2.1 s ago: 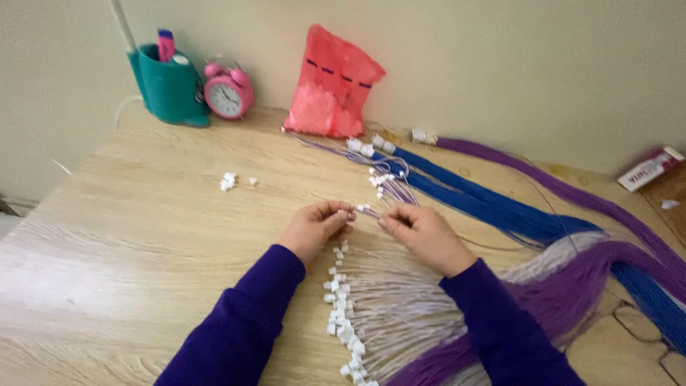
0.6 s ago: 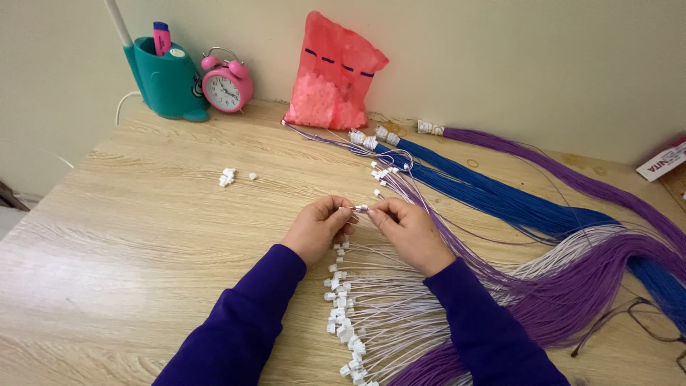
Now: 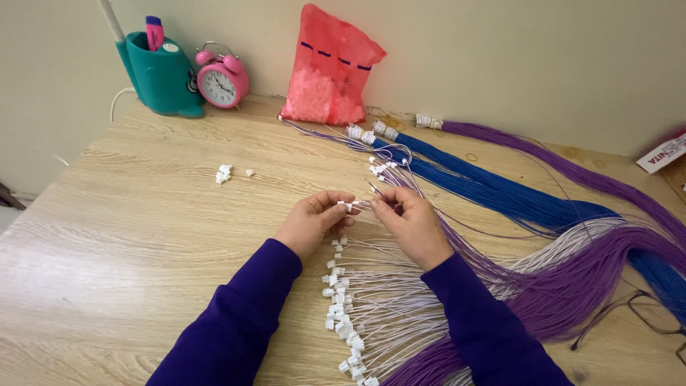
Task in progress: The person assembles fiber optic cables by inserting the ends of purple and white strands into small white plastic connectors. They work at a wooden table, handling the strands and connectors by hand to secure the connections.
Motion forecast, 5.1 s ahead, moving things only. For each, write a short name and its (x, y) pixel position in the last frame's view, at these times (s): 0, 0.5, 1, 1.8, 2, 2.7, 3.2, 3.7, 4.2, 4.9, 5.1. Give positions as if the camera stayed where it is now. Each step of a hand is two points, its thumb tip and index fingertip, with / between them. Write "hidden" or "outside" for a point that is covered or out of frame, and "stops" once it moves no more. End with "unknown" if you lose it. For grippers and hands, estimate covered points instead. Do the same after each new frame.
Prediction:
single purple strand: (374, 189) (369, 192) (376, 192) (370, 200) (369, 201) (368, 202) (368, 201) (363, 204) (381, 186) (366, 206) (369, 203)
right hand: (373, 204)/(373, 201) (369, 207)/(370, 202) (373, 206)/(374, 198) (372, 213)/(374, 208) (372, 215)/(374, 211) (371, 214)/(373, 209) (368, 213)/(372, 211) (364, 211)/(367, 214) (387, 197)/(384, 191) (366, 218)/(366, 212) (372, 214)/(372, 210)

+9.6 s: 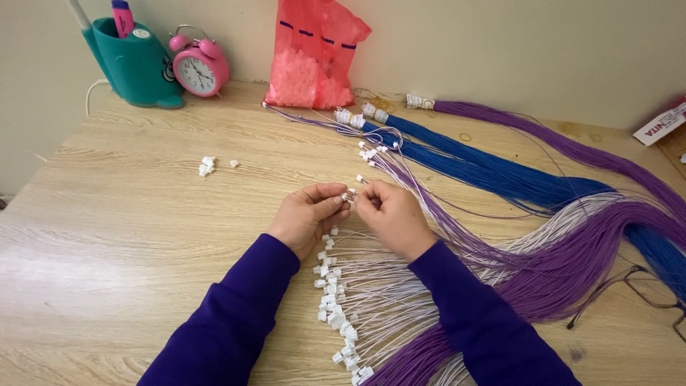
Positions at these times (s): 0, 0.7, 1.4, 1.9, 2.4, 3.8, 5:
small bunch of purple strands: hidden hidden hidden hidden hidden (397, 375) (362, 195)
right hand: (357, 199)/(360, 207) (355, 200)/(361, 204) (354, 200)/(359, 204) (356, 197)/(360, 201) (353, 202)/(358, 205) (389, 378)/(398, 363) (368, 201)/(364, 210)

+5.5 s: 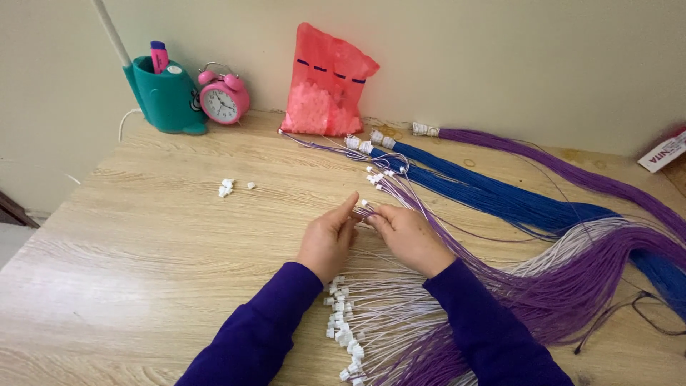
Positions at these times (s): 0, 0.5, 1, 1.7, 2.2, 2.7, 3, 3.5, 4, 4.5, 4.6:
left hand: (352, 223)/(357, 194) (356, 227)/(360, 195) (356, 218)/(358, 212) (352, 217)/(353, 210) (346, 219)/(350, 209) (349, 213)/(353, 208) (348, 216)/(348, 205) (348, 218)/(348, 207) stops

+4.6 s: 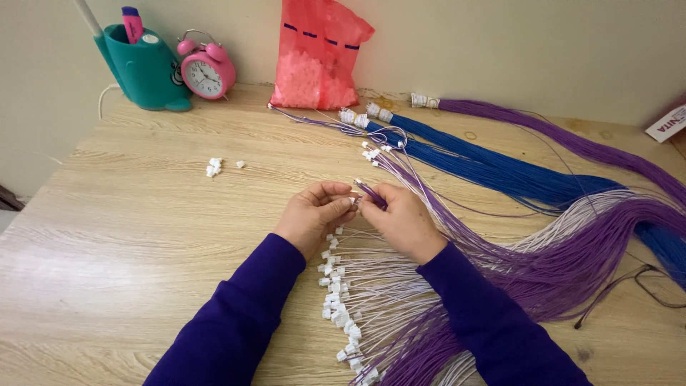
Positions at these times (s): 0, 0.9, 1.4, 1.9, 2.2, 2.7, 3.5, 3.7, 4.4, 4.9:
left hand: (350, 202)/(347, 189) (348, 217)/(350, 209) (349, 227)/(348, 221) (360, 201)/(359, 194) (356, 202)/(357, 197) (356, 204)/(358, 200) (349, 197)/(356, 192) (349, 195)/(355, 192) (351, 195)/(357, 194) (355, 195)/(359, 192)

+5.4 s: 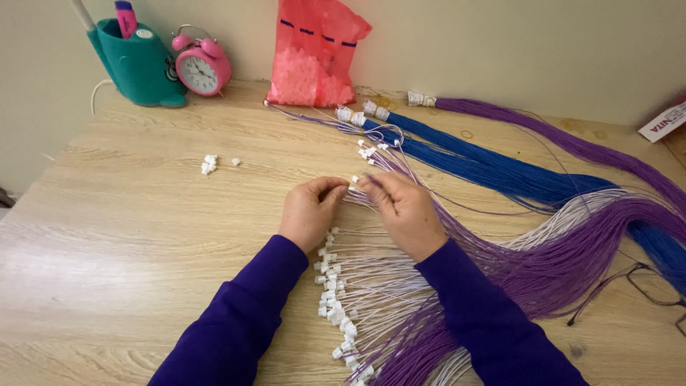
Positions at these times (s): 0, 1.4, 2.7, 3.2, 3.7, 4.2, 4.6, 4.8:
left hand: (345, 186)/(347, 181) (339, 225)/(340, 217) (348, 200)/(354, 195) (347, 203)/(349, 190) (347, 203)/(349, 189) (349, 205)/(351, 188) (351, 204)/(352, 190) (344, 202)/(349, 187)
right hand: (365, 180)/(360, 183) (364, 197)/(357, 208) (364, 199)/(365, 198) (364, 201)/(364, 199) (362, 202)/(364, 199) (359, 205)/(363, 202) (362, 203)/(363, 202) (367, 188)/(365, 187)

